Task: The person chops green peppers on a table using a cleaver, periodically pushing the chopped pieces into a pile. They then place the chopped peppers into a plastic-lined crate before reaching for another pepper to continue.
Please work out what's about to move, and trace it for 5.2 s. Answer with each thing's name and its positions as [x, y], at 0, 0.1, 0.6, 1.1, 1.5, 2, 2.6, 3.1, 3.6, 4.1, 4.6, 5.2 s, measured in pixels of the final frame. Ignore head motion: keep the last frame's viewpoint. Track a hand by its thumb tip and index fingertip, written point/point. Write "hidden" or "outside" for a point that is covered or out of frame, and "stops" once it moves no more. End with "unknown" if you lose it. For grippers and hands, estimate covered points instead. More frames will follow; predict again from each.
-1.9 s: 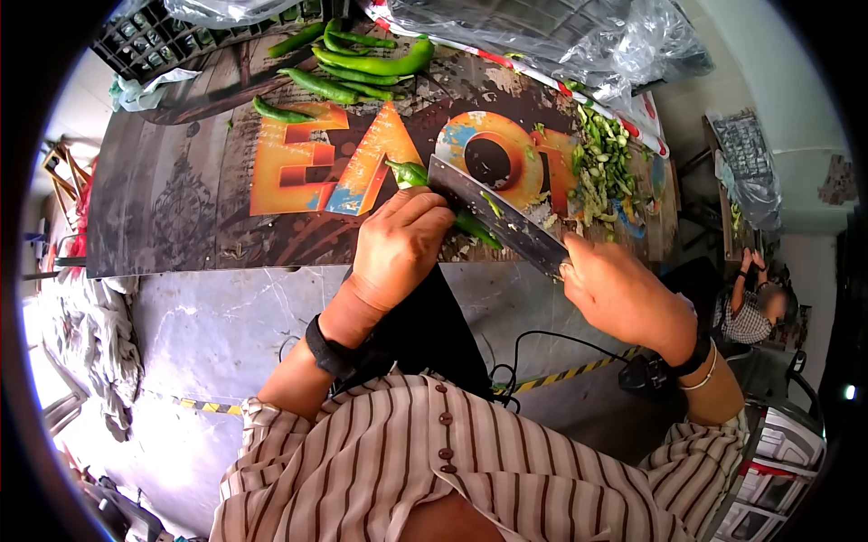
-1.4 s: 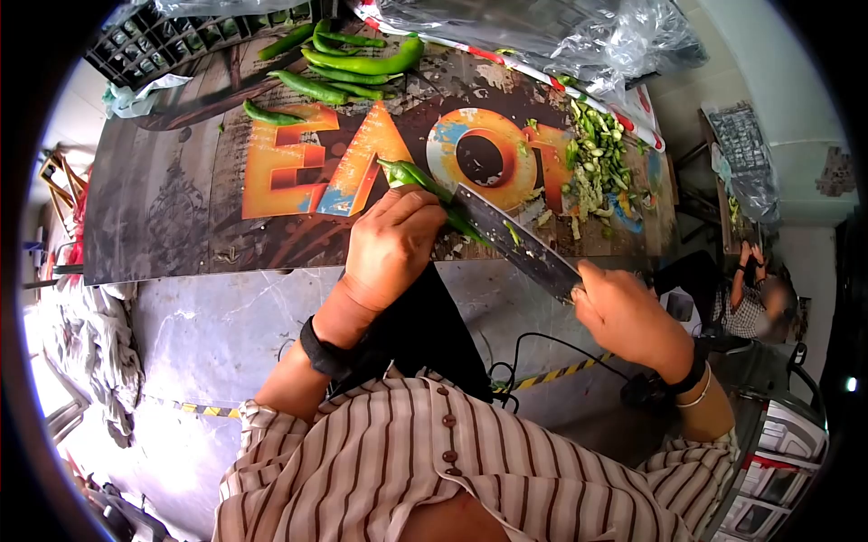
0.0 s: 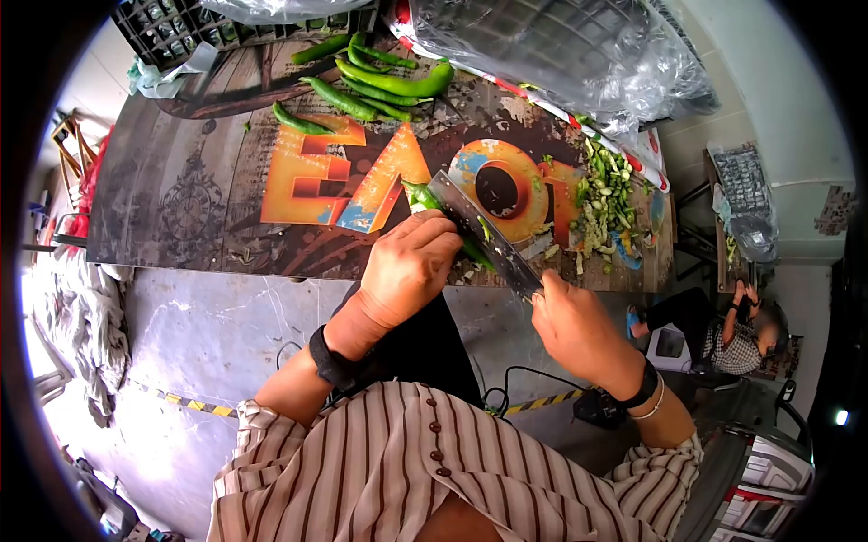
steel cleaver: [488, 238] [488, 235] [511, 263] [573, 310] [579, 270] [493, 180] [467, 172] [451, 159] [463, 150] [621, 212] [576, 236] [564, 228]
green pepper: [454, 226] [453, 226] [454, 224] [468, 233] [460, 198] [473, 205] [473, 205] [468, 203] [468, 204] [468, 204] [485, 233] [481, 224]
left hand: [450, 242]/[456, 239] [449, 243]/[455, 239] [450, 244]/[456, 240] [465, 249]/[481, 231] [460, 250]/[466, 235] stops
right hand: [533, 301]/[545, 295] [534, 296]/[546, 290] [553, 320]/[566, 312] [604, 367]/[617, 368] [603, 331]/[615, 335] [553, 230]/[556, 225] [531, 196]/[541, 198] [513, 187]/[528, 188] [506, 189]/[516, 187] [617, 250]/[613, 259] [576, 279]/[574, 292] [557, 275]/[555, 284]

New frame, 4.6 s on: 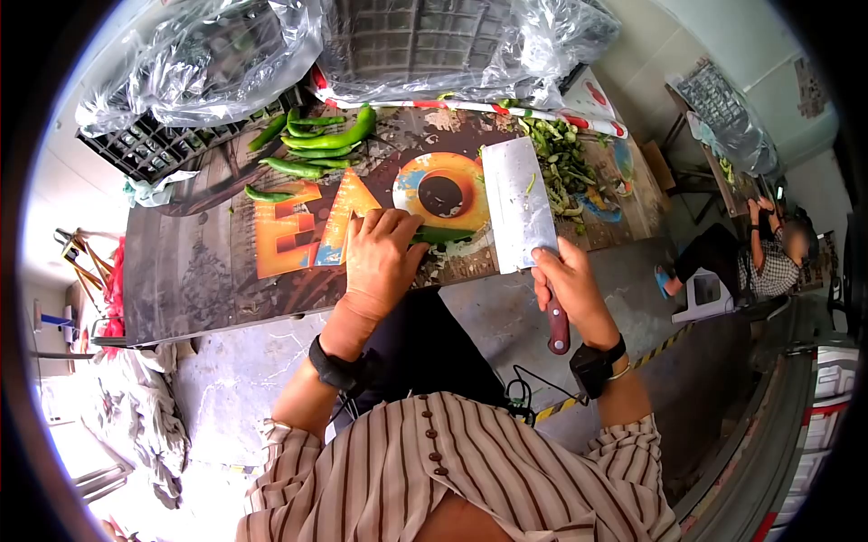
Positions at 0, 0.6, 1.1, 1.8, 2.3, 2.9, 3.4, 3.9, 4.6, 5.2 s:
steel cleaver: [519, 207] [503, 204] [486, 196] [499, 206] [508, 214] [515, 195] [506, 178] [487, 171] stops
green pepper: [434, 234] [427, 228] [426, 227] [437, 222] [445, 228] [439, 217] [440, 218] [438, 221] [437, 222] [435, 228]
left hand: [419, 244]/[421, 218] [389, 231]/[400, 220] [401, 251]/[417, 230] [438, 258]/[425, 242] [435, 229]/[437, 213] [423, 226]/[429, 204] [421, 237]/[431, 221] [424, 245]/[437, 226] [437, 247]/[438, 233] [434, 248]/[426, 220]
right hand: [534, 247]/[539, 260] [513, 249]/[516, 258] [496, 242]/[499, 252] unknown

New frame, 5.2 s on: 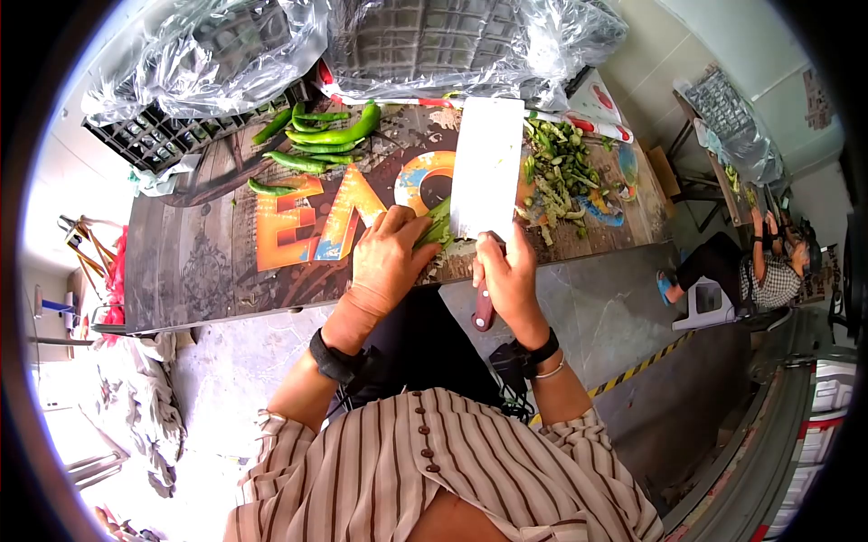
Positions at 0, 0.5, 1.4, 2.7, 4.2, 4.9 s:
steel cleaver: [487, 171] [478, 158] [435, 157] [506, 135] [531, 177] [506, 197]
green pepper: [435, 226] [442, 225] [430, 239] [440, 226] [426, 233] [418, 245]
left hand: [433, 246]/[427, 218] [434, 248]/[427, 220] [433, 247]/[424, 222] [432, 247]/[424, 224] [410, 244]/[410, 214] [392, 247]/[406, 226]
right hand: [479, 233]/[484, 238] [483, 217]/[494, 221] [451, 220]/[463, 219] [507, 192]/[516, 197] [524, 234]/[525, 238] [505, 253]/[509, 257]

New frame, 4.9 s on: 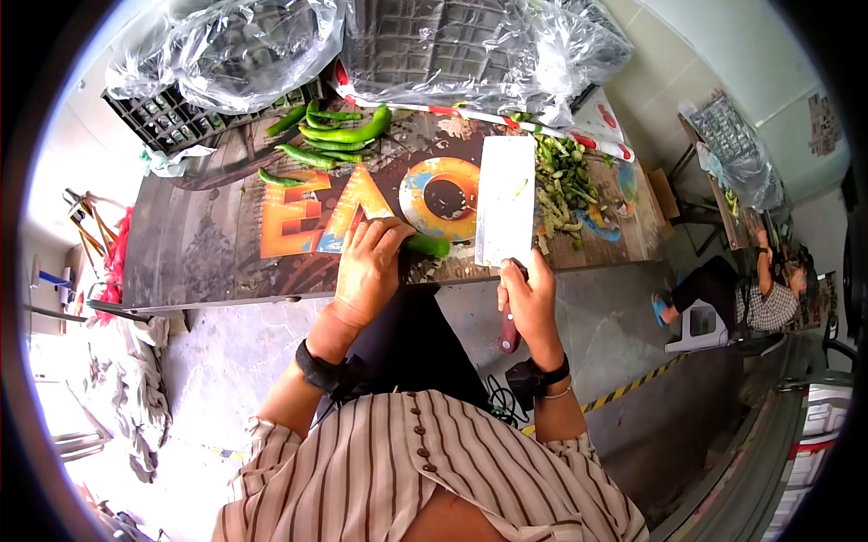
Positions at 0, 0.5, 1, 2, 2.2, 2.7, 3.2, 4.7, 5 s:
steel cleaver: [506, 203] [505, 201] [504, 201] [496, 196] [485, 192] [449, 195] [414, 216] [413, 190] [414, 218]
green pepper: [419, 244] [399, 231] [414, 241] [427, 242] stops
left hand: [393, 244]/[409, 224] [387, 238]/[406, 213] [399, 238]/[433, 219] [399, 252]/[417, 234] [400, 257]/[418, 236] [415, 256]/[426, 243] [406, 260]/[427, 242] [410, 256]/[425, 244] [411, 255]/[426, 244]
right hand: [502, 257]/[505, 262] [502, 256]/[504, 257] [501, 254]/[503, 260] [503, 250]/[513, 221] [503, 251]/[506, 225] [487, 242]/[499, 244] [471, 252]/[477, 243] [464, 227]/[470, 222] [474, 251]/[478, 243]

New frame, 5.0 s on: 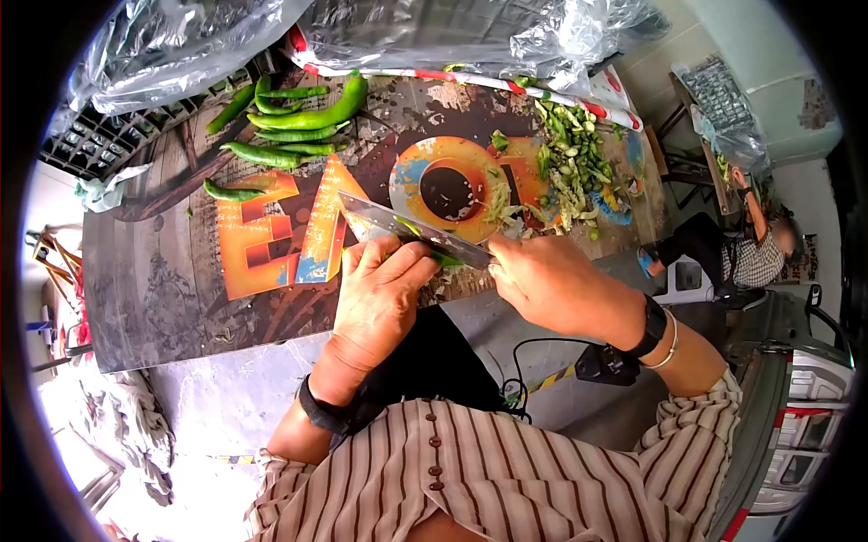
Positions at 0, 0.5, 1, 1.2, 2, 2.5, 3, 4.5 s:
steel cleaver: [416, 232] [413, 228] [413, 193] [408, 221] [394, 218] [414, 230] [402, 226] [424, 162]
right hand: [498, 273]/[500, 260] [490, 270]/[497, 260] [477, 242]/[487, 234] [487, 257]/[498, 248] [463, 261]/[475, 251] [486, 268]/[502, 262] [476, 263]/[492, 257] [487, 207]/[479, 187]

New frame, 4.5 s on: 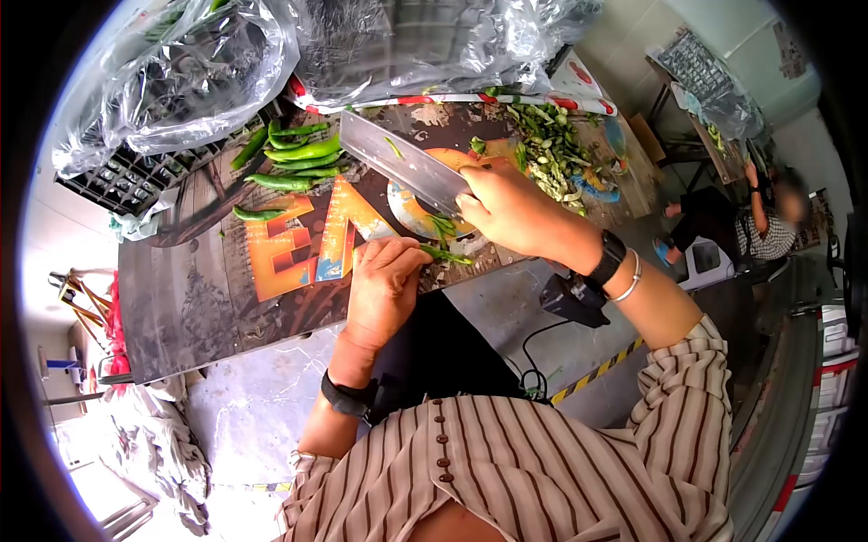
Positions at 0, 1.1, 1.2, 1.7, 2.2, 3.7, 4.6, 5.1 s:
steel cleaver: [406, 165] [397, 224] [397, 225] [388, 224] [390, 194] [390, 229] [382, 232] [361, 214]
green pepper: [433, 252] [425, 252] [425, 251] [429, 256] [422, 253] [419, 256] stops
right hand: [462, 192]/[455, 179] [465, 250]/[474, 242] [469, 248]/[475, 240] [454, 248]/[465, 240] [443, 222]/[453, 215] [456, 247]/[468, 241] [448, 248]/[458, 244] [421, 239]/[430, 234]

